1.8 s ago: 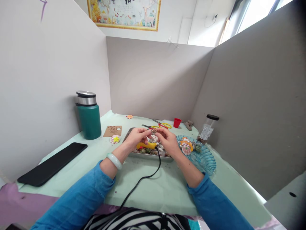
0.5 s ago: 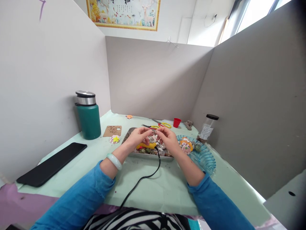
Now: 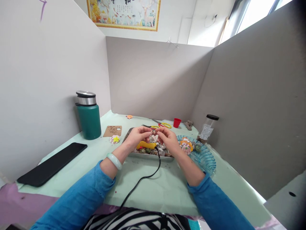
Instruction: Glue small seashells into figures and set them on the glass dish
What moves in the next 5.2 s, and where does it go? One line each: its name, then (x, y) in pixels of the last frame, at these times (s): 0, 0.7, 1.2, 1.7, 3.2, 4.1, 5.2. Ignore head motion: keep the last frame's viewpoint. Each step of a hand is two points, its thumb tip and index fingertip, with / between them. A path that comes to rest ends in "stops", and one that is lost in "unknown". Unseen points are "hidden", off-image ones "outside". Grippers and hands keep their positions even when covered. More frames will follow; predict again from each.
left hand: (153, 133)/(152, 132) (152, 131)/(153, 132) (153, 133)/(153, 134) (153, 134)/(151, 134) (152, 133)/(150, 136) (154, 133)/(150, 139) (153, 133)/(152, 133)

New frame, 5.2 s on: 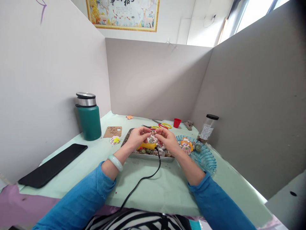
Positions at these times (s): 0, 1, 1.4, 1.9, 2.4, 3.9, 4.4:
small speckled brown shell figure: (153, 133) (148, 130) (146, 129) (125, 147) (149, 135) (162, 132) (198, 140)
left hand: (153, 134)/(152, 133) (144, 130)/(146, 131) (141, 129)/(143, 130) (119, 148)/(122, 149) (143, 136)/(146, 137) (155, 133)/(154, 130) (150, 134)/(149, 136)
right hand: (155, 134)/(156, 133) (157, 135)/(156, 135) (155, 140)/(153, 143) (151, 139)/(150, 140) (153, 139)/(149, 136) (164, 134)/(163, 132) (200, 143)/(198, 141)

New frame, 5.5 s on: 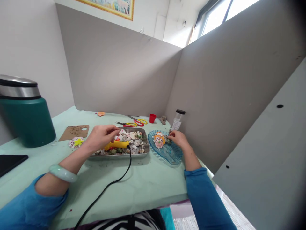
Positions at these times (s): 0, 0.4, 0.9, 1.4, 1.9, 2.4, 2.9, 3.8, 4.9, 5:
yellow hot glue gun: (117, 145) (117, 145) (117, 145) (117, 145) (117, 145) (117, 145) (117, 145) (117, 145) (133, 123) (138, 123)
left hand: (120, 131)/(119, 134) (120, 131)/(119, 134) (120, 132)/(119, 134) (120, 132)/(120, 134) (120, 132)/(120, 135) (120, 132)/(119, 134) (120, 132)/(119, 134) (118, 131)/(118, 134) (109, 131)/(109, 134) (109, 132)/(109, 135)
right hand: (169, 137)/(169, 136) (172, 133)/(170, 134) (170, 135)/(170, 136) (170, 134)/(170, 136) (170, 135)/(170, 136) (170, 134)/(169, 135) (171, 136)/(169, 135) (172, 131)/(171, 133) (137, 126)/(136, 131) (137, 126)/(135, 130)

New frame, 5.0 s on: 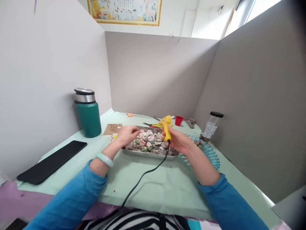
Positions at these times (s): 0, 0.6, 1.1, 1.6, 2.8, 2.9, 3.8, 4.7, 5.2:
yellow hot glue gun: (166, 125) (174, 125) (171, 126) (170, 126) (166, 127) (166, 127) (170, 124) (173, 124) (175, 123)
left hand: (140, 131)/(139, 134) (155, 145)/(156, 144) (145, 134)/(147, 135) (153, 144)/(154, 144) (154, 137)/(154, 134) (155, 137)/(155, 134) (156, 132)/(157, 131) (159, 135)/(162, 131) (159, 134)/(158, 133)
right hand: (166, 127)/(163, 131) (164, 131)/(165, 131) (163, 133)/(165, 132) (162, 133)/(163, 132) (158, 137)/(159, 134) (158, 136)/(160, 133) (161, 133)/(162, 130) (163, 134)/(163, 129) (164, 131)/(165, 127)

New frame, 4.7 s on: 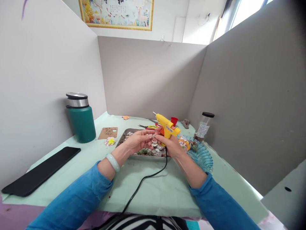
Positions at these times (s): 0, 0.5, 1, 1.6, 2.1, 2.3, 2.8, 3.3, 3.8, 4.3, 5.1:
yellow hot glue gun: (167, 126) (169, 125) (163, 129) (158, 131) (158, 131) (158, 131) (157, 132) (157, 132) (157, 132) (158, 132) (156, 134)
small white seashell: (153, 137) (154, 135) (142, 127) (142, 126) stops
left hand: (154, 137)/(157, 133) (154, 136)/(153, 135) (143, 127)/(143, 129) (143, 126)/(141, 128) (141, 125)/(140, 126) stops
right hand: (157, 136)/(157, 131) (159, 133)/(160, 128) (156, 136)/(156, 134) (153, 140)/(152, 138) (154, 140)/(153, 137) (154, 140)/(153, 137) (154, 140)/(152, 138) (154, 140)/(152, 137) (155, 139)/(153, 137) (155, 139)/(153, 136) (154, 140)/(152, 139)

